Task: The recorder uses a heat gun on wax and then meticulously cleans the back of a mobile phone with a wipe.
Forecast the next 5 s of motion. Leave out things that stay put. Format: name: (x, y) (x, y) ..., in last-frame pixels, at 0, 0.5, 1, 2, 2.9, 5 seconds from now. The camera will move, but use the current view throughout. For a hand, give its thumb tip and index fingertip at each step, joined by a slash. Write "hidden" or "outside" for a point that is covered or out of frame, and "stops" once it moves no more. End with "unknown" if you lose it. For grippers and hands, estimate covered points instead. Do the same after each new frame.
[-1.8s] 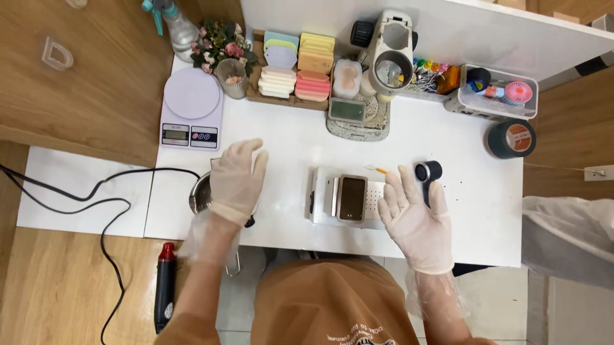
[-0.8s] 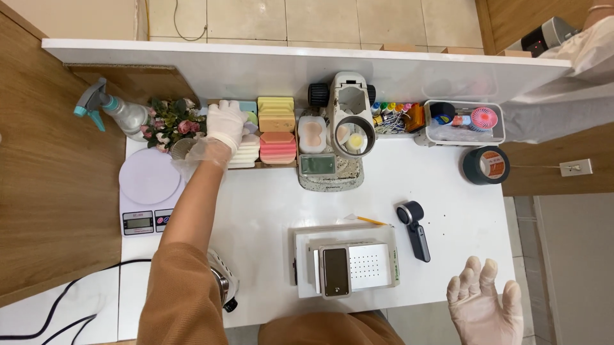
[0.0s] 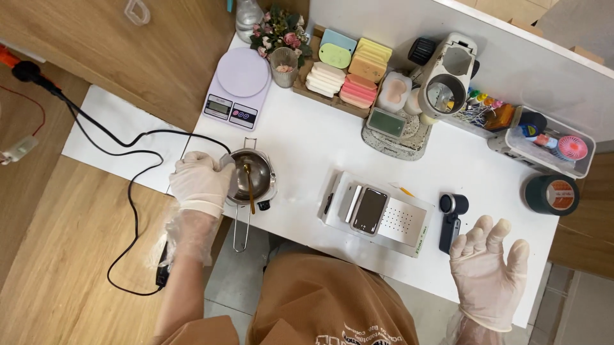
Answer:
lavender hexagonal wax tablet: (226, 164) (254, 178) (261, 187) hidden hidden hidden
left hand: (234, 168)/(220, 176) (236, 169)/(214, 167) (255, 185)/(241, 190) outside unknown
right hand: (525, 246)/(505, 233) (541, 271)/(522, 257) (598, 301)/(579, 284) outside unknown

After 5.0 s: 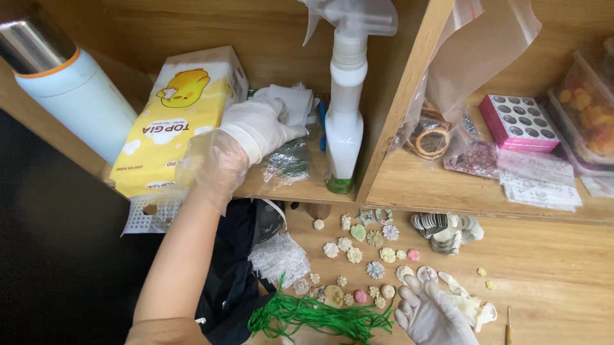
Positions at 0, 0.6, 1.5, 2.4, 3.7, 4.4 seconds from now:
white paper wipe: (291, 103) (291, 103) (280, 111) (265, 93) outside hidden
left hand: (289, 116)/(278, 112) (272, 131)/(282, 120) (266, 117)/(263, 119) (227, 83)/(234, 79) outside/(454, 296) outside
right hand: (431, 314)/(421, 303) (406, 288)/(379, 288) (397, 282)/(373, 284) (272, 158)/(281, 132) outside unknown

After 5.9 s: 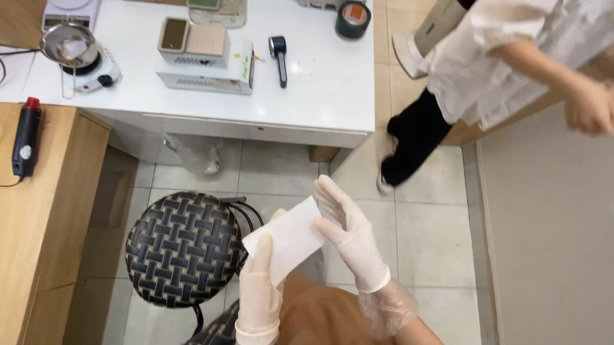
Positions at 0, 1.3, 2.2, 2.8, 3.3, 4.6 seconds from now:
white paper wipe: (286, 240) hidden (201, 60) (197, 64) (194, 63) (192, 62)
left hand: (265, 238)/(279, 219) (219, 64)/(211, 63) (183, 79)/(159, 37) (182, 81)/(159, 35) stops
right hand: (313, 227)/(317, 186) (228, 73)/(221, 72) (197, 52)/(200, 52) (193, 56)/(197, 59) (188, 52)/(193, 57) (185, 53)/(192, 56)

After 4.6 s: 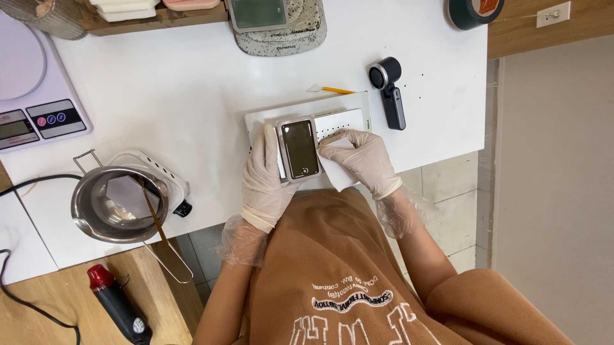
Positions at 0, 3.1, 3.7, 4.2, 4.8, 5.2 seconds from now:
white paper wipe: (338, 164) (329, 135) (345, 171) (338, 181) (335, 183) (334, 183)
right hand: (322, 152)/(323, 147) (313, 137)/(331, 112) (340, 151)/(338, 137) (329, 172)/(330, 154) (323, 173)/(325, 155) (320, 173)/(325, 157)

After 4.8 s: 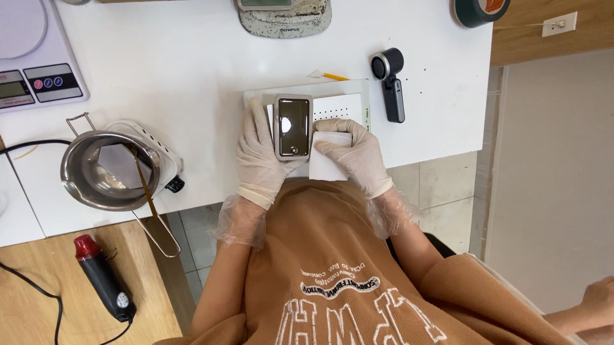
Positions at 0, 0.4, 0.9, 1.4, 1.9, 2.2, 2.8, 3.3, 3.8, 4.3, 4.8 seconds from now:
white paper wipe: (329, 156) (328, 156) (327, 157) (328, 157) (327, 157) (328, 156) (342, 149) (344, 162) (381, 204) (370, 170) (359, 146)
left hand: (310, 158)/(252, 105) (309, 159)/(253, 105) (308, 159)/(252, 105) (308, 161)/(252, 105) (308, 160)/(253, 104) (309, 160)/(253, 105) (311, 161)/(253, 108) (307, 207)/(279, 179) (347, 223)/(363, 215) (357, 180)/(352, 175) (341, 155)/(344, 148)
right hand: (318, 145)/(321, 128) (315, 145)/(321, 129) (314, 145)/(320, 129) (314, 146)/(320, 130) (314, 146)/(320, 130) (315, 145)/(320, 130) (332, 133)/(333, 119) (347, 146)/(348, 133) (400, 194)/(414, 185) (369, 162)/(368, 153) (350, 151)/(344, 140)

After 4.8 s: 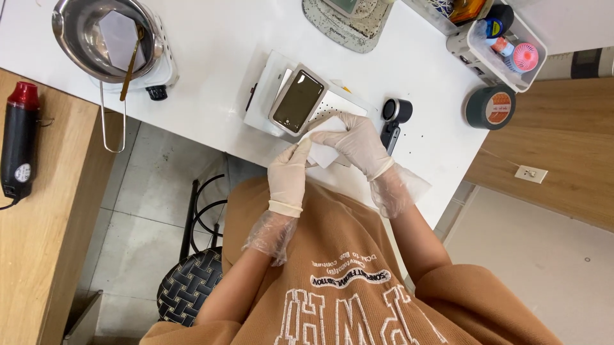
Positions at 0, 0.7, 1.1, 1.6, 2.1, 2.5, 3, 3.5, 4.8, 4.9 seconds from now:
white paper wipe: (324, 142) (322, 134) (325, 147) (316, 135) (316, 136) (313, 136) (313, 136) (311, 135) (315, 128) (314, 128)
left hand: (306, 142)/(312, 141) (305, 136)/(313, 141) (309, 157)/(313, 158) (278, 130)/(281, 129) (282, 128)/(286, 129) (281, 128)/(282, 130) (304, 139)/(253, 78) (305, 135)/(257, 78) (302, 140)/(266, 79) (304, 143)/(265, 76)
right hand: (315, 137)/(314, 126) (311, 129)/(314, 112) (312, 148)/(311, 138) (305, 130)/(307, 120) (307, 127)/(307, 122) (305, 130)/(307, 128) (302, 129)/(306, 125) (301, 128)/(307, 122) (302, 121)/(311, 113) (303, 121)/(311, 114)

